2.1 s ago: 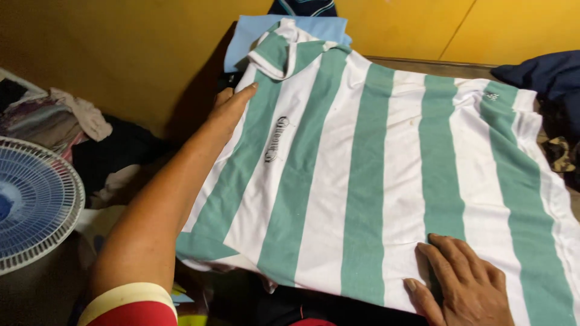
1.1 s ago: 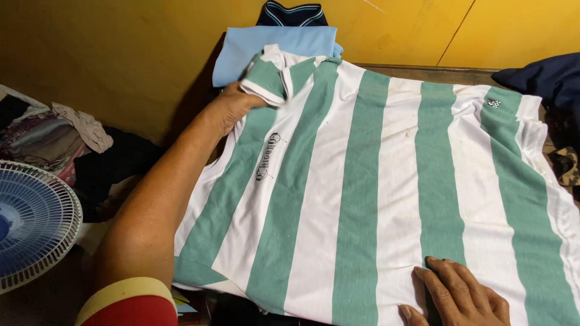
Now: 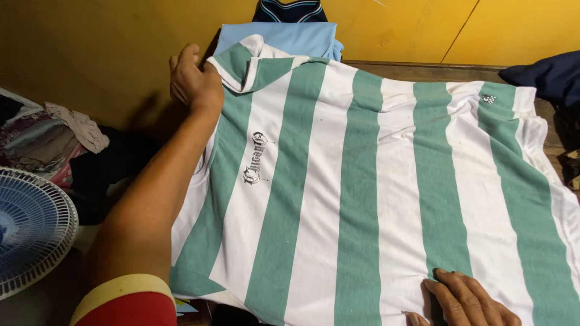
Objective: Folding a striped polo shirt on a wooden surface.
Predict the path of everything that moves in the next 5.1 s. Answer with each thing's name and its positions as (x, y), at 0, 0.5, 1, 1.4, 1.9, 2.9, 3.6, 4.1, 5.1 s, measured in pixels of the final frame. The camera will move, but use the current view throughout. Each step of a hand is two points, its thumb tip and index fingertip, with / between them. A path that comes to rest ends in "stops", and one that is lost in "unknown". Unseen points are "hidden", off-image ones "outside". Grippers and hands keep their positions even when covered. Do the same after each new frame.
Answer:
green and white striped shirt: (364, 197) (364, 201) (371, 201) (371, 194) (363, 193) (370, 191) (374, 196) (376, 198) (376, 193)
left hand: (206, 66)/(197, 49) (208, 58)/(199, 53) (240, 176)/(226, 154) (224, 182)/(202, 165) (218, 182)/(207, 171) (212, 183)/(197, 163) (272, 242)/(258, 206) (273, 243)/(261, 205) (261, 242)/(252, 207)
right hand: (409, 310)/(432, 287) (404, 314)/(429, 287) (409, 313)/(432, 281) (416, 312)/(434, 269) (542, 208)/(558, 183) (501, 166)/(517, 139) (497, 165)/(514, 139) (308, 274)/(309, 225) (465, 308)/(475, 260)

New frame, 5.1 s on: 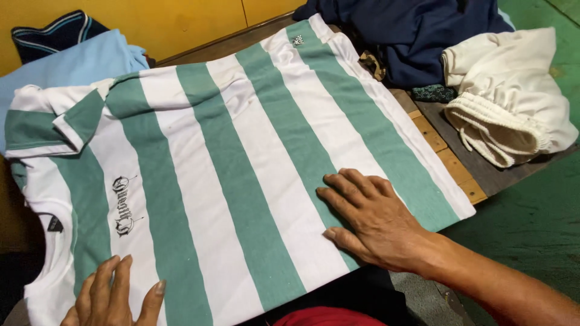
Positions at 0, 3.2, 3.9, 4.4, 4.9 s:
green and white striped shirt: (231, 177) (247, 155) (247, 170) (245, 161) (234, 169)
right hand: (330, 230)/(324, 186) (383, 218)/(380, 209) (388, 246)/(399, 215) (310, 258)/(303, 245) (331, 254)/(323, 243)

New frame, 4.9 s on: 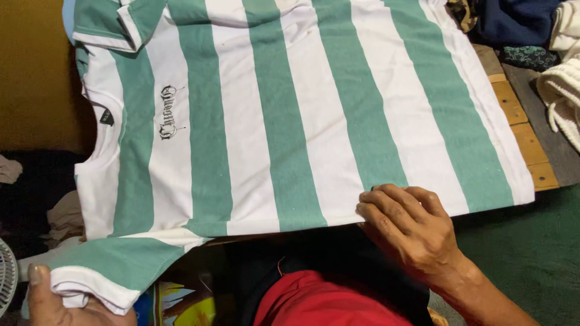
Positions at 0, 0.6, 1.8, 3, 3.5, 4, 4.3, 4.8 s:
green and white striped shirt: (281, 109) (285, 101) (266, 85) (267, 78) (263, 76) (271, 76) (272, 79) (256, 78)
left hand: (42, 276)/(66, 255) (44, 254)/(56, 234) (4, 98)/(30, 110) (71, 92)/(120, 88) (147, 119)/(141, 91) (114, 94)/(141, 83) (143, 103)/(140, 91) (92, 209)/(78, 198)
right hand: (365, 217)/(360, 204) (413, 201)/(410, 186) (482, 91)/(479, 87) (475, 55)/(480, 46) (405, 63)/(419, 36) (197, 121)/(172, 82) (186, 93)/(172, 85) (249, 161)/(217, 123)

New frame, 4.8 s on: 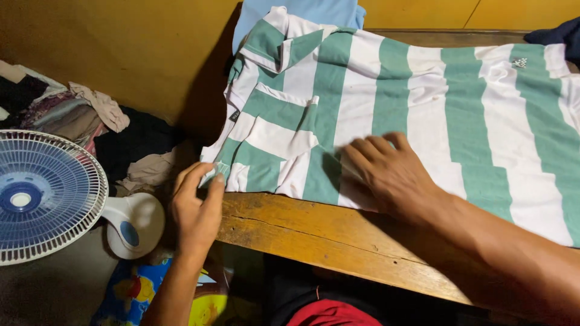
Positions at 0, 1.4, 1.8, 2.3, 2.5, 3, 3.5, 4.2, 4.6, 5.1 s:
green and white striped shirt: (391, 122) (390, 126) (389, 126) (389, 125) (389, 124) (390, 124) (394, 122) (399, 129) (400, 128) (397, 133)
left hand: (221, 176)/(214, 164) (252, 191)/(250, 181) (319, 197)/(316, 180) (333, 199)/(317, 174) (333, 198)/(316, 171) (319, 190)/(309, 177) (312, 188)/(307, 180) (303, 195)/(303, 184) (299, 194)/(303, 188) (292, 195)/(297, 184)
right hand: (350, 187)/(340, 146) (354, 213)/(359, 179) (353, 209)/(359, 177) (306, 133)/(329, 139) (303, 129)/(310, 122) (316, 128)/(325, 125) (408, 174)/(412, 163) (451, 170)/(458, 161) (470, 159)/(474, 154) (468, 167)/(482, 150)

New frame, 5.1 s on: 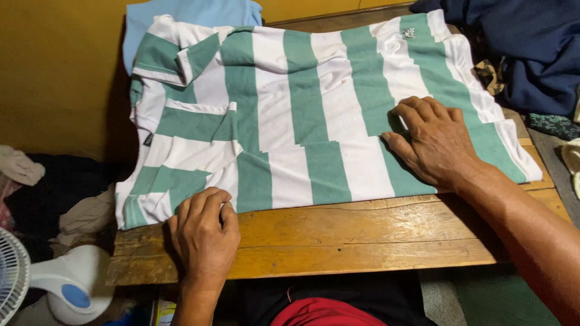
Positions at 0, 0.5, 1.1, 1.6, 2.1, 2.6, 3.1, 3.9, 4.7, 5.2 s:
green and white striped shirt: (313, 120) (310, 114) (307, 111) (306, 110) (303, 114) (302, 114) (304, 114) (312, 110) (313, 113) (315, 115)
left hand: (225, 208)/(227, 197) (147, 221)/(116, 209) (130, 221)/(133, 222) (168, 206)/(159, 198) (136, 225)/(137, 212) (109, 223)/(118, 212) (106, 224)/(111, 210) (157, 201)/(159, 188) (182, 132)/(176, 119) (205, 129)/(195, 119)
right hand: (386, 136)/(396, 115) (389, 134)/(402, 113) (390, 130)/(403, 103) (388, 129)/(402, 106) (388, 133)/(401, 109) (388, 133)/(401, 108) (389, 133)/(402, 109) (391, 130)/(405, 108) (390, 132)/(402, 111) (392, 134)/(402, 113)

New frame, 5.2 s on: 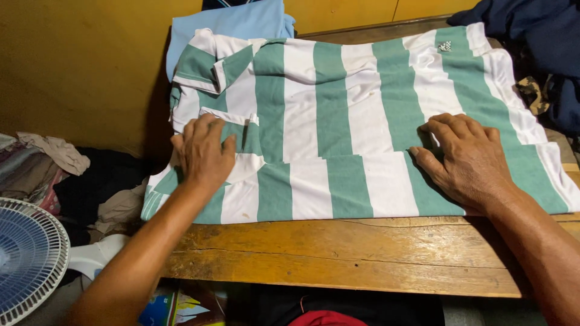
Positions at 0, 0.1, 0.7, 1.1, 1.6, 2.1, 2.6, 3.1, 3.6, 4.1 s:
green and white striped shirt: (337, 129) (335, 129) (335, 141) (328, 141) (331, 139) (333, 141) (333, 136) stops
left hand: (232, 135)/(223, 125) (251, 140)/(241, 123) (265, 146)/(243, 127) (263, 143)/(244, 127) (292, 152)/(284, 124) (331, 176)/(320, 150) (333, 178)/(321, 149) (288, 159)/(270, 132) (187, 188)/(178, 168) (177, 243)/(175, 223)
right hand: (413, 153)/(424, 133) (412, 153)/(424, 132) (433, 149)/(441, 129) (469, 153)/(477, 130) (459, 141)/(464, 125) (349, 191)/(349, 166) (496, 177)/(507, 144) (514, 172)/(525, 135) (527, 175)/(543, 138) (532, 223)/(539, 199)

